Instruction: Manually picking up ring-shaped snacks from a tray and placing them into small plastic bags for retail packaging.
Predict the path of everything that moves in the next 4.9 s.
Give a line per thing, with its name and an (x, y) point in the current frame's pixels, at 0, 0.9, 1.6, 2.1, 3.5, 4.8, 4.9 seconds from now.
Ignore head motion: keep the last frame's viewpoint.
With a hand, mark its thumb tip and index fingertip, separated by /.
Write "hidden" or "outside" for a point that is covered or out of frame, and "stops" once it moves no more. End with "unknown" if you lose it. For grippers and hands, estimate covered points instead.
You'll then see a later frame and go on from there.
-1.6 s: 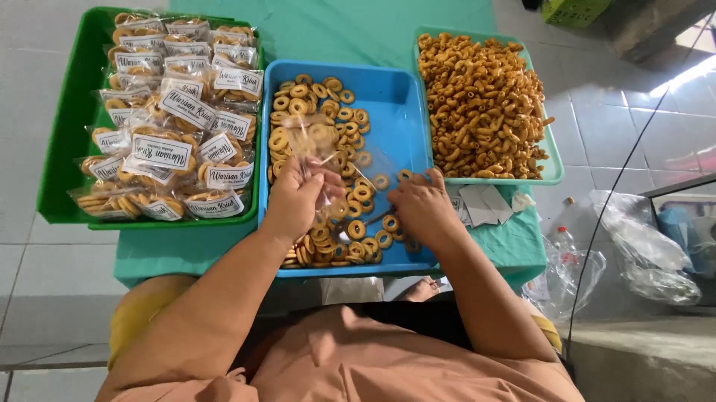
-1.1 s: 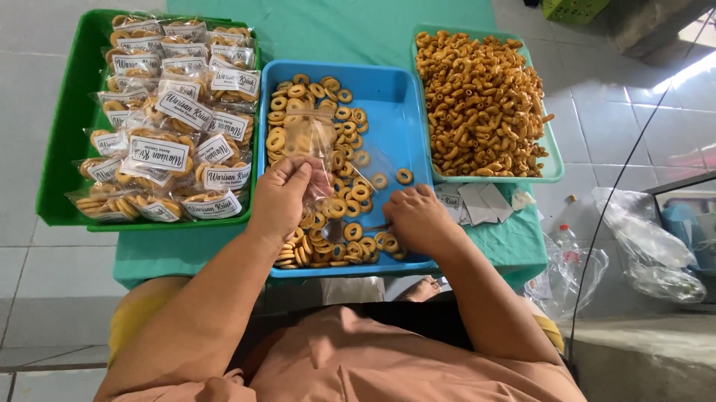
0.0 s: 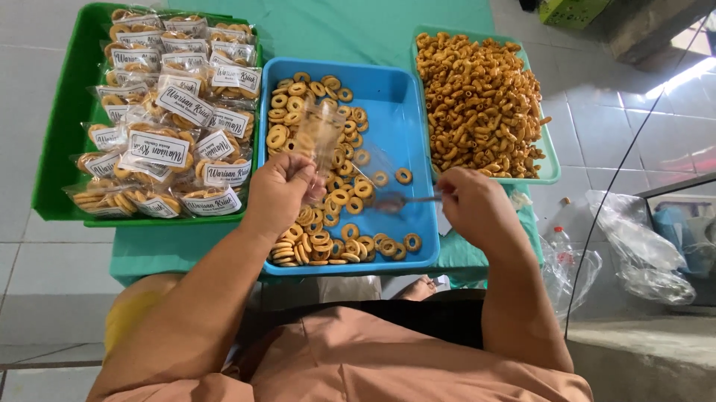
small clear plastic snack bag: (318, 145) (322, 155) (336, 190) (350, 192) (332, 162) (347, 191) (331, 166)
metal spoon: (412, 200) (381, 197) (429, 163) (407, 179) (386, 210) (421, 160) (443, 136)
left hand: (310, 167)/(315, 169) (307, 171)/(313, 176) (329, 204)/(332, 209) (345, 187)/(349, 197) (321, 183)/(330, 167) (337, 183)/(360, 185) (311, 160)/(345, 154)
right hand: (443, 196)/(439, 188) (409, 177)/(398, 182) (478, 148)/(465, 150) (451, 161)/(436, 165) (414, 179)/(404, 183) (501, 156)/(473, 159) (521, 135)/(505, 131)

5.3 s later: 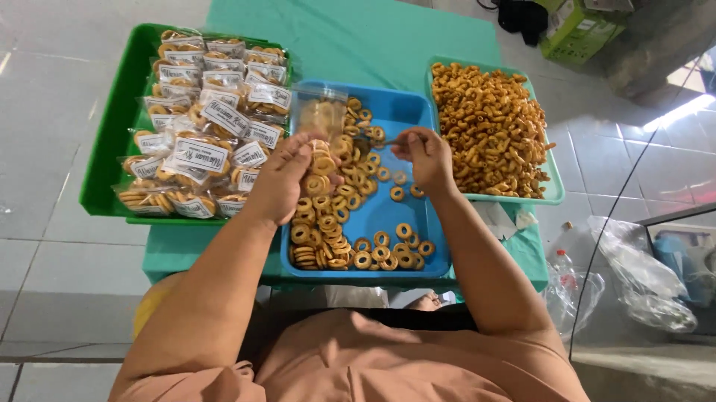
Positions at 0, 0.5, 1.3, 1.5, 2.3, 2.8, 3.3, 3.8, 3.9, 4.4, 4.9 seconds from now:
small clear plastic snack bag: (319, 143) (327, 147) (359, 177) (358, 173) (361, 196) (359, 180) (346, 159) (353, 163) (354, 163) (353, 161) (369, 188)
metal spoon: (386, 143) (395, 170) (417, 137) (406, 128) (391, 163) (429, 130) (431, 193) (417, 205) (419, 202) (402, 214) (459, 145)
left hand: (306, 149)/(321, 137) (332, 158)/(329, 167) (353, 186)/(356, 180) (349, 177)/(367, 175) (351, 176)/(363, 179) (360, 201)/(365, 173) (355, 180)/(356, 163) (345, 193)/(343, 174) (344, 192)/(345, 173) (346, 194)/(346, 175) (358, 213)/(364, 193)
right hand: (415, 135)/(401, 138) (433, 150)/(422, 156) (460, 102)/(442, 112) (439, 101)/(425, 107) (416, 131)/(405, 139) (504, 96)/(487, 105) (465, 175)/(449, 182) (459, 180)/(446, 187) (461, 179)/(448, 186) (437, 190)/(423, 197) (529, 120)/(512, 128)

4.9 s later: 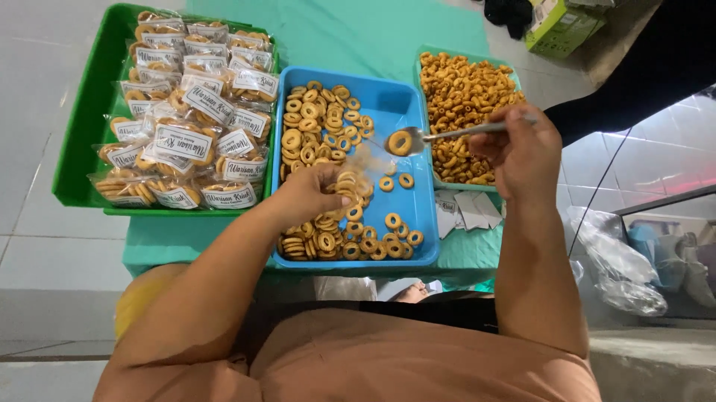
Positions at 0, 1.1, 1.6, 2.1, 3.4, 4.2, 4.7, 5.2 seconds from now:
small clear plastic snack bag: (357, 179) (351, 169) (344, 154) (349, 170) (359, 182) (358, 164) (382, 195) (383, 205)
metal spoon: (446, 135) (422, 134) (400, 203) (392, 212) (445, 135) (403, 204) hidden hidden
left hand: (346, 203)/(352, 184) (347, 188)/(355, 174) (350, 189)/(352, 165) (347, 194)/(353, 172) (346, 202)/(349, 177) (352, 186)/(352, 159) (373, 206)/(383, 193) (368, 195)/(385, 185)
right hand: (514, 110)/(498, 118) (488, 131)/(471, 119) (432, 184)/(429, 178) (417, 206)/(417, 195) (512, 108)/(505, 111) (433, 186)/(433, 185) (400, 198)/(391, 187) (406, 198)/(395, 195)

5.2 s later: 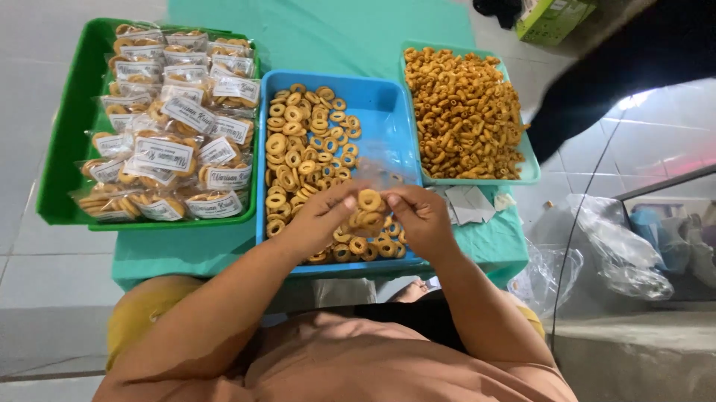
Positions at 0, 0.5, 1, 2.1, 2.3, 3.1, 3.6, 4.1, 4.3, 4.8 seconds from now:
small clear plastic snack bag: (370, 205) (369, 216) (372, 213) (345, 162) (347, 162) (344, 145) (335, 149) (355, 163) (359, 169) (357, 174)
white printed paper label: hidden hidden hidden hidden hidden (435, 126) (405, 130) (403, 155) (398, 167) (402, 172)
left hand: (354, 196)/(372, 185) (366, 238)/(371, 226) (365, 239)/(374, 218) (327, 175)/(348, 171) (328, 175)/(345, 171) (325, 157)/(314, 134) (316, 155)/(299, 134) (340, 171)/(331, 160) (346, 176)/(336, 162) (345, 180)/(336, 158)
right hand: (393, 197)/(382, 195) (380, 209)/(379, 207) (389, 204)/(386, 204) (432, 204)/(433, 197) (436, 193)/(436, 189) (476, 115)/(464, 104) (440, 122)/(429, 109) (431, 155)/(426, 141) (419, 169)/(415, 159) (433, 172)/(424, 159)

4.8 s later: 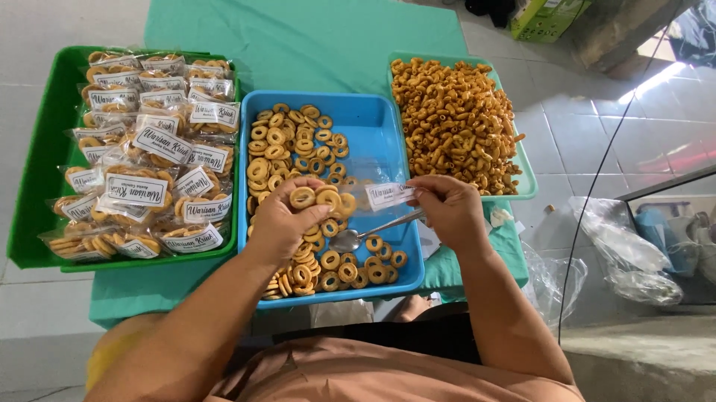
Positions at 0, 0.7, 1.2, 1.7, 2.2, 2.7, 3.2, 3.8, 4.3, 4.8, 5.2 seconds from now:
small clear plastic snack bag: (341, 200) (345, 211) (343, 212) (344, 222) (344, 220) (363, 231) (357, 226) (364, 233) (353, 255) (346, 259) (361, 242)
white printed paper label: (389, 195) (358, 214) (354, 213) (341, 219) (340, 212) hidden hidden hidden hidden hidden hidden
left hand: (329, 207)/(320, 184) (331, 212)/(330, 197) (323, 203)/(327, 194) (338, 216)/(339, 202) (329, 204)/(332, 197) (372, 250)/(363, 214) (346, 221)/(366, 222) (357, 232)/(357, 212) (346, 228)/(362, 225) (344, 227)/(348, 225) (359, 270)/(350, 222)
right hand: (421, 195)/(411, 181) (394, 216)/(381, 206) (415, 231)/(392, 205) (405, 247)/(369, 223) (386, 220)/(377, 210) (374, 228)/(366, 225) (372, 224)/(371, 220) (363, 228)/(366, 217) (373, 232)/(369, 233) (368, 259)/(359, 249) (375, 242)/(373, 243)

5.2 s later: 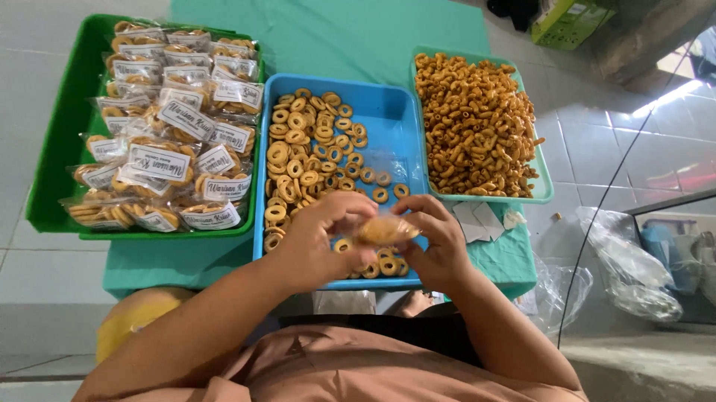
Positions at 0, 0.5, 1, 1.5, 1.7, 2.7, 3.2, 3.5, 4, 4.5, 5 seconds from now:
small clear plastic snack bag: (383, 231) (255, 46) (254, 63) (243, 58) stops
large crumpled translucent plastic bag: hidden hidden hidden hidden hidden hidden hidden (365, 305) (423, 295) (668, 379) (494, 282)
left hand: (379, 259)/(372, 211) (245, 63)/(236, 55) (242, 57)/(238, 58) (356, 201)/(355, 182) (362, 321)/(365, 326) (332, 287)/(329, 289) (295, 298)/(294, 302) (345, 311)/(341, 313) (395, 307)/(410, 299) (563, 294)/(587, 316) (440, 308)/(438, 300)
right hand: (394, 233)/(392, 234) (407, 211)/(398, 204) (449, 190)/(445, 184) (475, 229)/(471, 233) (450, 232)/(450, 233) (436, 227)/(432, 231) (414, 278)/(411, 282) (425, 324)/(421, 299) (450, 320)/(444, 315) outside (576, 267)/(566, 242)

